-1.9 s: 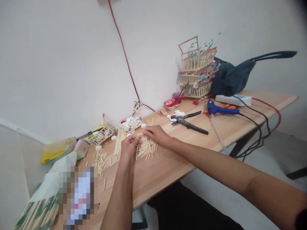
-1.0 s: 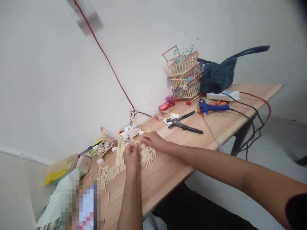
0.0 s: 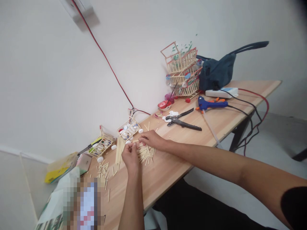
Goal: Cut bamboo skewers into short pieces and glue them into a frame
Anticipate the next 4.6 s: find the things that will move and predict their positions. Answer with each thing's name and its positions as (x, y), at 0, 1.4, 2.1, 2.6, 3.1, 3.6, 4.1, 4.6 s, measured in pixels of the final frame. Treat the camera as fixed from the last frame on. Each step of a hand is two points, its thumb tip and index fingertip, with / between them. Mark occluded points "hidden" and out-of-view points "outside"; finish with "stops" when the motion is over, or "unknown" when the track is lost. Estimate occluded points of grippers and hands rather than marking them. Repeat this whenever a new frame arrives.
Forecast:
left hand: (135, 143)/(137, 146) (135, 144)/(137, 148) (135, 144)/(137, 148) (133, 142)/(135, 145) (130, 143)/(131, 144) stops

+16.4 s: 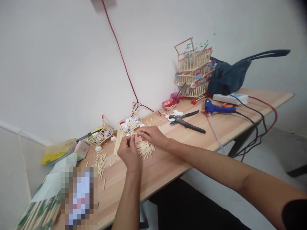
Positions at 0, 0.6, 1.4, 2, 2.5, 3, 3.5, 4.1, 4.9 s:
left hand: (133, 136)/(133, 138) (133, 136)/(134, 138) (129, 135)/(130, 138) (128, 135)/(128, 137) (128, 135)/(129, 138) (129, 135)/(130, 138) (129, 136)/(130, 139) (128, 135)/(129, 137) (127, 136)/(127, 138)
right hand: (138, 134)/(139, 138) (139, 133)/(141, 137) (140, 130)/(141, 135) (145, 130)/(146, 133) (147, 137)/(146, 139) (144, 141)/(147, 142) (144, 142)/(146, 143) (141, 136)/(142, 138) (137, 136)/(138, 136)

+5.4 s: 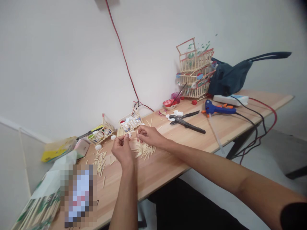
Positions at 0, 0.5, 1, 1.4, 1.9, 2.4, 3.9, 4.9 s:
left hand: (128, 134)/(128, 136) (128, 134)/(128, 136) (128, 134)/(128, 136) (128, 134)/(128, 136) (129, 134)/(129, 136) (129, 134)/(129, 136) (129, 132)/(133, 132) (136, 135)/(136, 135)
right hand: (137, 136)/(138, 136) (136, 135)/(138, 135) (136, 132)/(139, 134) (137, 132)/(139, 134) (137, 133)/(139, 134) (135, 131)/(137, 133) (139, 128)/(141, 127) (141, 126)/(141, 127)

